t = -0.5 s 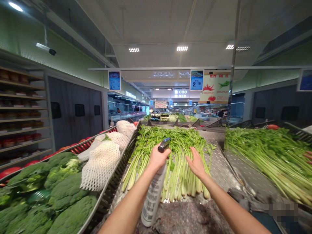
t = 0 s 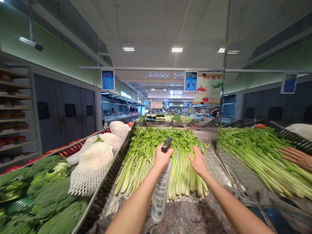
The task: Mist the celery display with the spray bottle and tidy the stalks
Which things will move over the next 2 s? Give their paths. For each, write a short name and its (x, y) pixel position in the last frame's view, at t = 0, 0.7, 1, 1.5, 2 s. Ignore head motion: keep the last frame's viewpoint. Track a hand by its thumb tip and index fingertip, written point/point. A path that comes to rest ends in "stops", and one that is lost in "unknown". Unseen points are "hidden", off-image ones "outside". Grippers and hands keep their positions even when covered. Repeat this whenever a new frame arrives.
white spray bottle with black trigger: (156, 186) (165, 185) (167, 187) (166, 189) (161, 188)

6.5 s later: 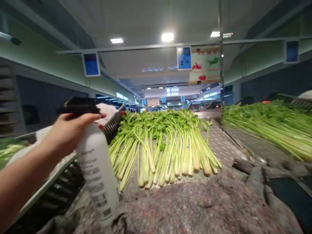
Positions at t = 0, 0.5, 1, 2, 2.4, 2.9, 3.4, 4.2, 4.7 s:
white spray bottle with black trigger: hidden (44, 192) (26, 229) (115, 183) (114, 193) (199, 182) (262, 189) (270, 188) (274, 193)

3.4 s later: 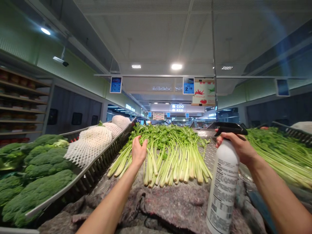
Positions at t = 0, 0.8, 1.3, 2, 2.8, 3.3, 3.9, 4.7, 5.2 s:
white spray bottle with black trigger: (224, 179) (232, 182) (232, 183) (199, 178) (179, 175) (182, 173) (188, 172) (208, 176) (208, 177)
left hand: (145, 139)/(142, 136) (152, 127)/(148, 123) (156, 127)/(152, 123) (145, 128)/(141, 123) (144, 131)/(139, 125) (139, 130)/(134, 125) (138, 129)/(133, 124) (150, 131)/(145, 126) (150, 133)/(145, 127)
right hand: (221, 134)/(217, 133) (232, 138)/(229, 136) (232, 137)/(229, 136) (191, 132)/(189, 130) (169, 137)/(169, 140) (175, 133)/(174, 132) (183, 132)/(183, 131) (209, 134)/(209, 131) (211, 135)/(211, 133)

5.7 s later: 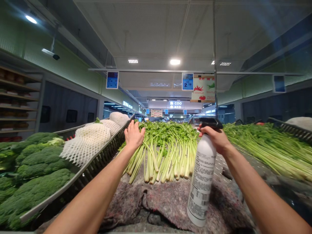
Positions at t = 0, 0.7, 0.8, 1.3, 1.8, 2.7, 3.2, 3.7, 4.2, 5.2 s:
white spray bottle with black trigger: (203, 172) (191, 167) (186, 167) (177, 170) (196, 164) (210, 166) (208, 168) (210, 169) (202, 166) (178, 175)
left hand: (143, 127)/(139, 122) (138, 128)/(134, 123) (138, 128)/(133, 123) (135, 130)/(130, 125) (141, 129)/(137, 124) (145, 130)/(140, 126) (142, 131)/(137, 127) (143, 130)/(138, 126) (138, 129)/(133, 125) (140, 130)/(135, 125)
right hand: (201, 129)/(200, 127) (184, 127)/(182, 125) (180, 126)/(178, 124) (169, 130)/(167, 128) (194, 125)/(192, 123) (209, 128)/(209, 125) (207, 128)/(207, 125) (212, 129)/(212, 127) (198, 127)/(197, 125) (165, 134)/(164, 131)

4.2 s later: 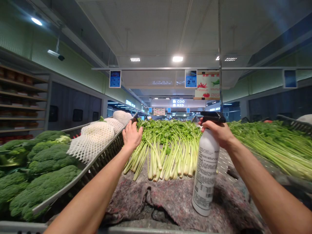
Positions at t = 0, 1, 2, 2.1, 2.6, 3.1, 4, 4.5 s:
white spray bottle with black trigger: (207, 164) (182, 173) (190, 167) (190, 167) (187, 161) (193, 164) (204, 163) (209, 164)
left hand: (141, 127)/(136, 123) (143, 128)/(138, 123) (146, 131)/(140, 123) (149, 130)/(143, 123) (155, 137)/(148, 128) (156, 138)/(153, 131) (177, 145)/(171, 133) (152, 137)/(146, 129)
right hand: (202, 124)/(201, 122) (168, 131)/(167, 129) (184, 127)/(182, 124) (185, 125)/(184, 122) (179, 125)/(178, 123) (191, 125)/(190, 122) (205, 122)/(205, 121) (211, 124)/(211, 122)

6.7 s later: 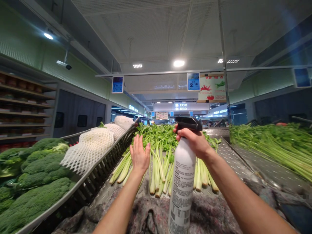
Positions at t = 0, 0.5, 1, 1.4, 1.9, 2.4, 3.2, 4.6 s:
white spray bottle with black trigger: (183, 177) (195, 169) (215, 170) (218, 171) (217, 171) (200, 175) (194, 178) (219, 169)
left hand: (148, 143)/(142, 135) (151, 145)/(146, 137) (157, 148)/(151, 139) (159, 150)/(153, 141) (153, 147)/(147, 138) (150, 146)/(144, 137) unknown
right hand: (177, 132)/(174, 129) (193, 125)/(191, 123) (212, 124)/(211, 122) (220, 126)/(220, 125) (216, 125)/(215, 122) (193, 128)/(191, 127) (181, 132)/(177, 131) (216, 124)/(216, 123)

